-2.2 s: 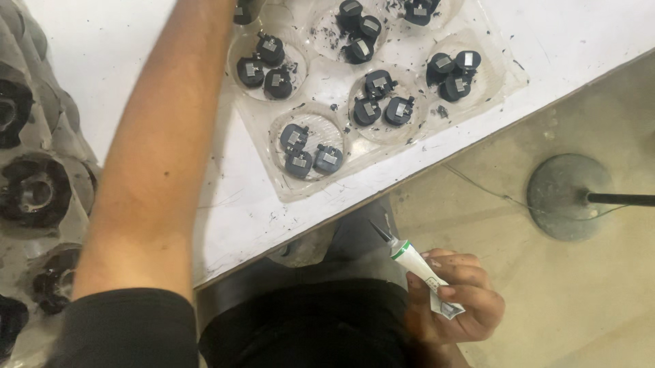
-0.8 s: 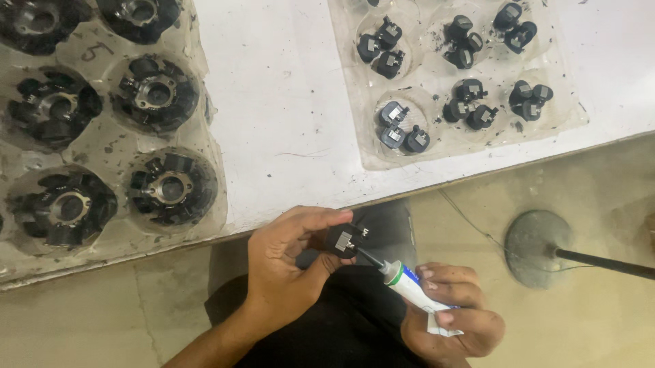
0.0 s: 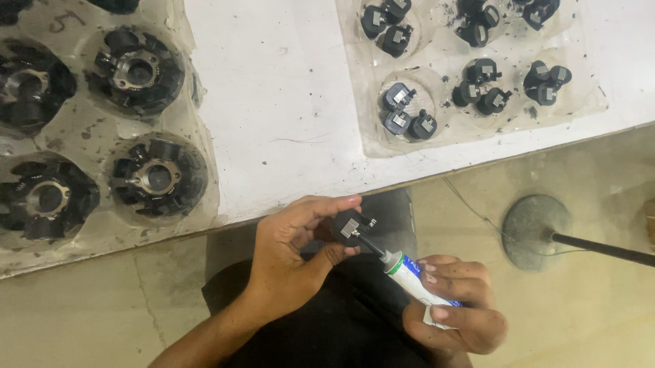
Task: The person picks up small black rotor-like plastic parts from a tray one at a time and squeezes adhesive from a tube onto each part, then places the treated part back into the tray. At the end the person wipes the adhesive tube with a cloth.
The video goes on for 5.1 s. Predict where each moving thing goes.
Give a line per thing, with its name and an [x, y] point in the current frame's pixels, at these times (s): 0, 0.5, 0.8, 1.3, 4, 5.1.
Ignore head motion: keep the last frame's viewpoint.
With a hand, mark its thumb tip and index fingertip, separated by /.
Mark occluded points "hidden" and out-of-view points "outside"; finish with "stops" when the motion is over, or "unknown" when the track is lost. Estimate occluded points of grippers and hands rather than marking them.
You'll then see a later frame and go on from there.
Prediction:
white adhesive tube: [413, 283] [412, 282] [429, 272] [415, 274] [461, 239] [433, 274]
small black plastic part: [350, 226] [348, 223] [359, 231] [359, 236] hidden hidden
small black plastic part: hidden hidden hidden hidden outside [336, 230]
left hand: [348, 247]/[358, 202] [358, 245]/[358, 199] [361, 250]/[368, 212] [350, 251]/[364, 219] outside [353, 243]/[345, 219]
right hand: [406, 297]/[444, 302] [405, 295]/[442, 303] [411, 287]/[460, 296] [400, 293]/[444, 296] [450, 237]/[485, 250] [422, 279]/[465, 292]

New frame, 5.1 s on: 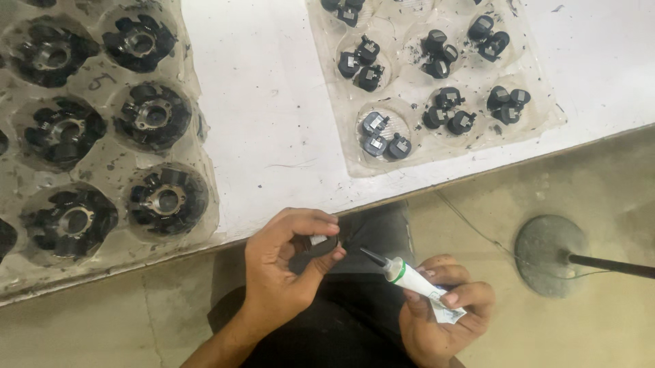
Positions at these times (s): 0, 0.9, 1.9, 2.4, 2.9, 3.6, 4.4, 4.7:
white adhesive tube: [418, 284] [409, 288] [404, 288] [407, 287] [415, 287] [412, 284] [453, 293] [446, 260]
small black plastic part: [320, 242] [337, 234] [344, 234] [342, 229] [359, 244] [357, 246] [365, 51] outside
left hand: [337, 255]/[327, 231] [341, 248]/[338, 213] [348, 256]/[345, 216] [352, 252]/[348, 213] [360, 264]/[365, 229] [344, 255]/[365, 237] [358, 68]/[362, 37] outside
right hand: [407, 290]/[448, 300] [408, 294]/[448, 305] [400, 301]/[425, 307] [402, 296]/[432, 305] [400, 311]/[442, 305] [409, 296]/[443, 304] [444, 288]/[480, 310] [433, 260]/[466, 272]

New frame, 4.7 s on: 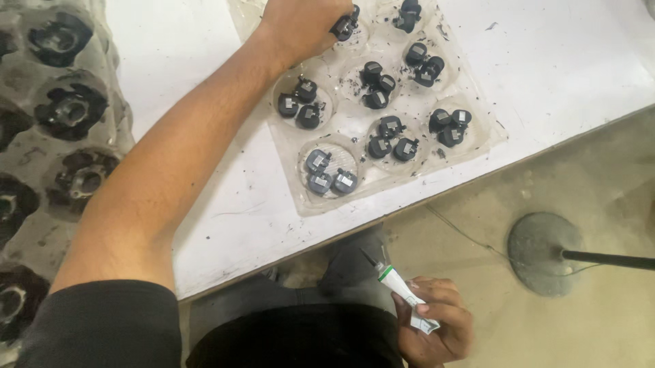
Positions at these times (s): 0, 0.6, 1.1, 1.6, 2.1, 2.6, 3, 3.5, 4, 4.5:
white adhesive tube: [404, 292] [398, 272] [406, 285] [401, 289] [351, 343] [357, 352] [358, 345] [361, 345] [371, 334] [363, 335]
small black plastic part: [344, 27] [360, 36] [349, 40] [334, 46] [334, 46] hidden hidden hidden hidden hidden
small black plastic part: [372, 73] [372, 73] [363, 71] [292, 311] [254, 313] [269, 316] [276, 310] [276, 305] [293, 305] [299, 309]
left hand: [331, 34]/[338, 23] [354, 55]/[371, 38] [352, 72]/[360, 58] [302, 330]/[296, 285] [266, 329]/[251, 289] [280, 334]/[265, 292] [286, 331]/[274, 285] [286, 326]/[275, 280] [294, 328]/[296, 285] [290, 329]/[303, 290]
right hand: [393, 293]/[424, 304] [391, 272]/[417, 282] [399, 285]/[427, 296] [392, 295]/[425, 294] [345, 343]/[382, 356] [361, 349]/outside [367, 344]/outside [362, 354]/outside [357, 347]/[396, 363] [357, 343]/[390, 359]

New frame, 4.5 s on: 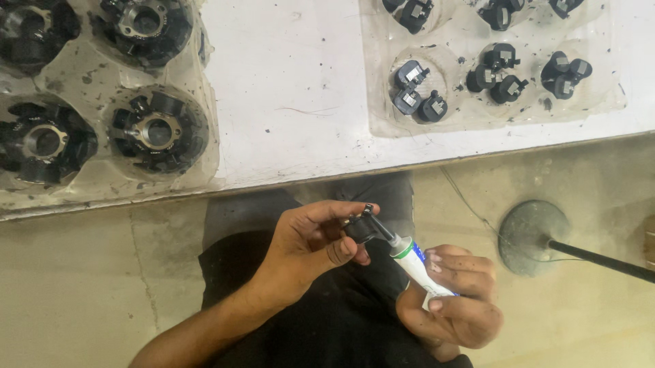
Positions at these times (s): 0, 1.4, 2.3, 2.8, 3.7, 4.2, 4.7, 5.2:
white adhesive tube: [416, 267] [480, 255] [477, 254] [487, 261] [458, 278] [450, 274] [450, 271] [475, 273]
small black plastic part: [360, 227] outside outside outside stops
small black plastic part: [495, 16] [495, 16] [481, 15] [550, 5] [421, 214] [415, 213] [410, 205] [416, 211]
left hand: [353, 244]/[366, 210] outside [469, 20]/outside [471, 49]/outside [390, 221]/[422, 180] [392, 227]/[421, 184] [393, 222]/[417, 178] [408, 233]/[421, 186]
right hand: [406, 272]/[444, 294] [471, 250]/[501, 274] [467, 249]/[495, 272] [483, 260]/[511, 281] [452, 278]/[501, 309] [455, 273]/[486, 305] [445, 275]/[477, 302] [469, 267]/[504, 304]

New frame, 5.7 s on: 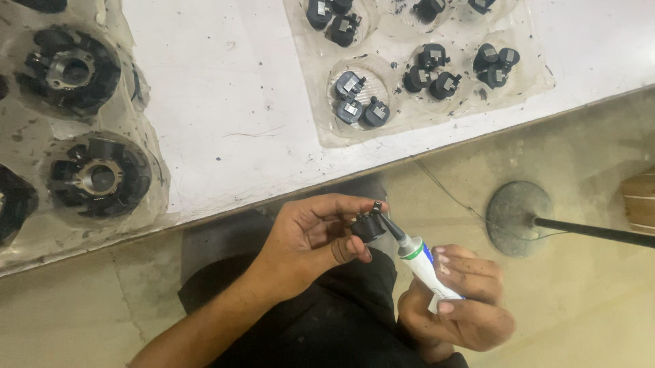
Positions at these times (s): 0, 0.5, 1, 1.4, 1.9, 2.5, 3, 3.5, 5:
white adhesive tube: [426, 269] [418, 266] [454, 263] [444, 260] [443, 251] [461, 252] [406, 261] [405, 274] [399, 271]
small black plastic part: [367, 225] [362, 222] [388, 15] outside outside [403, 2] stops
small black plastic part: [429, 8] [429, 8] [429, 8] [429, 8] outside outside [295, 172] [310, 231] [326, 218]
left hand: [358, 243]/[372, 206] [355, 231]/[373, 201] [404, 27]/outside [404, 25]/outside unknown
right hand: [413, 267]/[450, 295] [414, 264]/[448, 289] [446, 261]/[484, 285] [436, 260]/[472, 281] [436, 251]/[470, 270] [454, 249]/[488, 273] [399, 262]/[437, 280] [400, 276]/[438, 297] [407, 270]/[422, 297]

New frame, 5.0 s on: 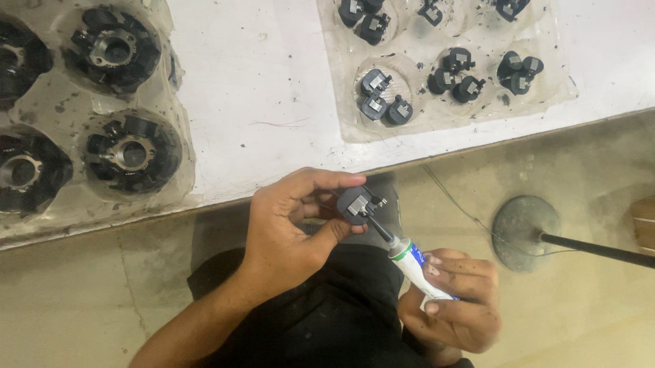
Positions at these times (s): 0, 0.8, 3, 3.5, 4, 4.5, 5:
white adhesive tube: [414, 269] [426, 272] [493, 279] [451, 200] [418, 193] [398, 209] [304, 246]
small black plastic part: [356, 204] [374, 227] hidden hidden hidden hidden hidden
left hand: [353, 221]/[361, 183] [369, 248]/[379, 209] [469, 13]/outside [104, 135]/[107, 116] outside outside outside
right hand: [422, 269]/[437, 296] [426, 267]/[450, 299] [490, 268]/[513, 298] [440, 184]/[459, 190] [409, 188]/[422, 186] [398, 200]/[404, 190] [304, 245]/[332, 252]

